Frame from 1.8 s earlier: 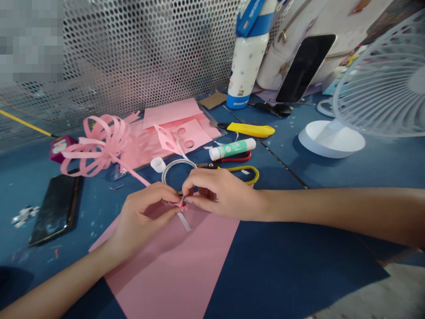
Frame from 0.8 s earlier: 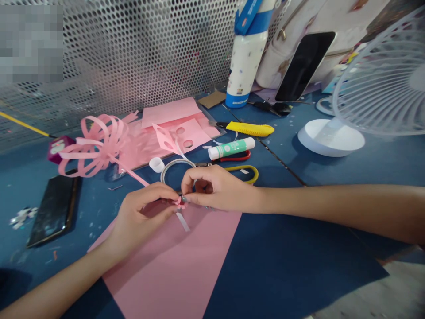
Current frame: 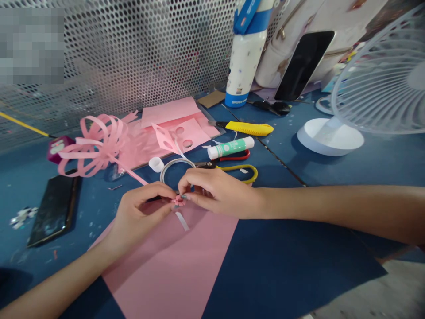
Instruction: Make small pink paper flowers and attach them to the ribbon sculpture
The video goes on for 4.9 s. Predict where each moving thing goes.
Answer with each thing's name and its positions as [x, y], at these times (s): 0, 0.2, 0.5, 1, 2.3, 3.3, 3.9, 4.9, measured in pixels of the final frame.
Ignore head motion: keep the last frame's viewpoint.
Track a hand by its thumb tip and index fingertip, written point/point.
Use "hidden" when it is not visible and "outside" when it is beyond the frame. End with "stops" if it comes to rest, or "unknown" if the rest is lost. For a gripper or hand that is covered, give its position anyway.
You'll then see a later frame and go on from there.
right hand: [187, 193]/[185, 199] [186, 191]/[184, 199] [185, 194]/[186, 197] [186, 197]/[188, 200] [185, 198]/[188, 203] [184, 195]/[181, 197] [185, 197]/[186, 197] [190, 207]/[189, 204]

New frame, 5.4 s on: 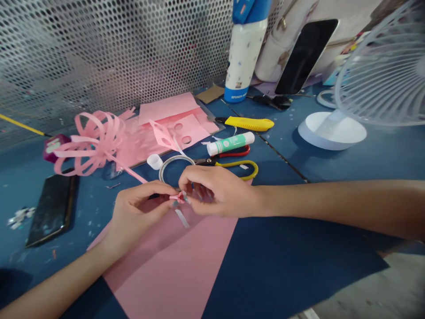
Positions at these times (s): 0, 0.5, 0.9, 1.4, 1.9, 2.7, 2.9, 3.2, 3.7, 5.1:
left hand: [177, 199]/[179, 196] [177, 198]/[180, 196] [177, 200]/[182, 199] [178, 203]/[184, 199] [178, 203]/[185, 200] [178, 196]/[170, 193] [173, 194]/[171, 192] [175, 194]/[176, 190] [176, 192]/[174, 191] [177, 193]/[173, 196]
right hand: [187, 201]/[191, 198] [190, 194]/[188, 199] [191, 196]/[190, 201] [189, 203]/[194, 201] [184, 202]/[194, 200] [189, 191]/[190, 194] [188, 188]/[191, 192] [189, 190]/[193, 193] [187, 186]/[188, 187] [186, 179]/[186, 185]

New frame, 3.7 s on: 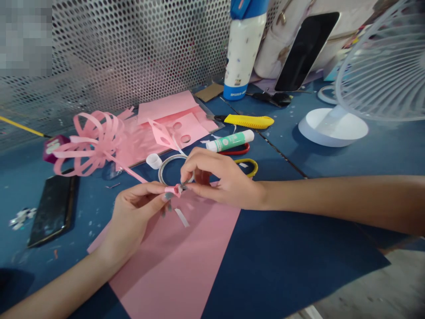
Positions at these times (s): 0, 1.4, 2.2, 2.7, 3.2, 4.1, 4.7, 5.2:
small pink paper flower: [175, 190] [176, 192] [165, 183] [167, 187] [169, 187] [173, 190] [176, 193] [165, 182]
left hand: [175, 192]/[172, 191] [176, 192]/[172, 196] [163, 186]/[163, 185] [164, 188]/[162, 187] [167, 188]/[166, 188] [171, 191]/[171, 189] [172, 193]/[172, 193] [162, 184]/[161, 184]
right hand: [186, 186]/[187, 186] [184, 179]/[185, 184] [186, 182]/[188, 186] [184, 189]/[191, 188] [183, 184]/[181, 188] [183, 189]/[184, 187] [186, 182]/[188, 175] [194, 183]/[181, 177]

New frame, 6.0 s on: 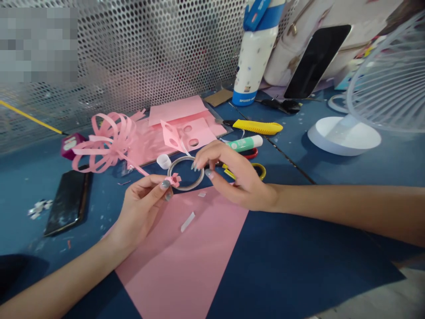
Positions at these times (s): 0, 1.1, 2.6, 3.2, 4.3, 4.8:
small pink paper flower: [174, 180] [191, 211] [187, 194] [184, 205] [178, 180] hidden
thin white tape roll: [185, 174] [195, 166] [187, 173] [190, 166] [193, 161] [195, 157]
left hand: [169, 180]/[168, 181] [188, 210]/[194, 213] [184, 194]/[186, 194] [183, 194]/[179, 204] [170, 178]/[173, 174] [185, 172]/[184, 179]
right hand: [209, 174]/[196, 173] [194, 186]/[189, 178] [196, 184]/[195, 195] [198, 178]/[190, 185] [200, 173]/[191, 178] [197, 173]/[194, 179]

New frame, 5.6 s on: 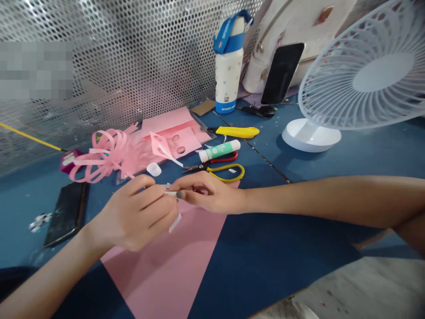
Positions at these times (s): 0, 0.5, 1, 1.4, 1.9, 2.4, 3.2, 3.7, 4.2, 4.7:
thin white tape roll: [171, 191] [177, 172] [179, 168] [177, 156] [184, 159] stops
small piece of double-sided tape: hidden hidden hidden hidden [175, 173] [176, 171] [177, 176] [179, 179] stops
left hand: [169, 202]/[168, 212] [167, 188]/[160, 195] [165, 185]/[168, 197] [174, 211]/[189, 219] [170, 179]/[179, 178] [170, 177]/[180, 175] [169, 181]/[177, 180] [171, 184]/[181, 185] stops
right hand: [178, 197]/[174, 205] [186, 186]/[175, 189] [178, 185]/[178, 188] [181, 167]/[173, 171] [180, 169]/[169, 162] [181, 170]/[174, 169] [182, 173]/[179, 168] [182, 176]/[178, 168] [182, 175]/[179, 171] [181, 175]/[180, 176]

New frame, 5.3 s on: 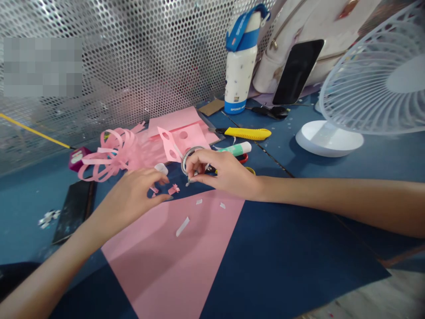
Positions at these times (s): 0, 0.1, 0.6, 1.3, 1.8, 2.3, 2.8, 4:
small pink paper flower: [173, 190] [173, 190] [181, 189] [181, 186] [184, 181] [190, 183] [187, 181] [189, 185]
small piece of double-sided tape: [187, 183] [187, 184] [188, 183] [186, 178] [186, 173] [188, 177] [189, 177] hidden
left hand: [172, 193]/[168, 187] [175, 192]/[171, 190] [175, 192]/[177, 189] [182, 188]/[180, 187] [185, 184]/[179, 184] [189, 189]/[180, 186] [185, 180]/[184, 181] [188, 185]/[187, 189]
right hand: [192, 178]/[190, 175] [192, 178]/[190, 175] [193, 179]/[190, 174] [191, 175]/[195, 167] [190, 172]/[196, 164] [191, 179]/[194, 168] [195, 170]/[196, 165] [197, 175]/[193, 175]

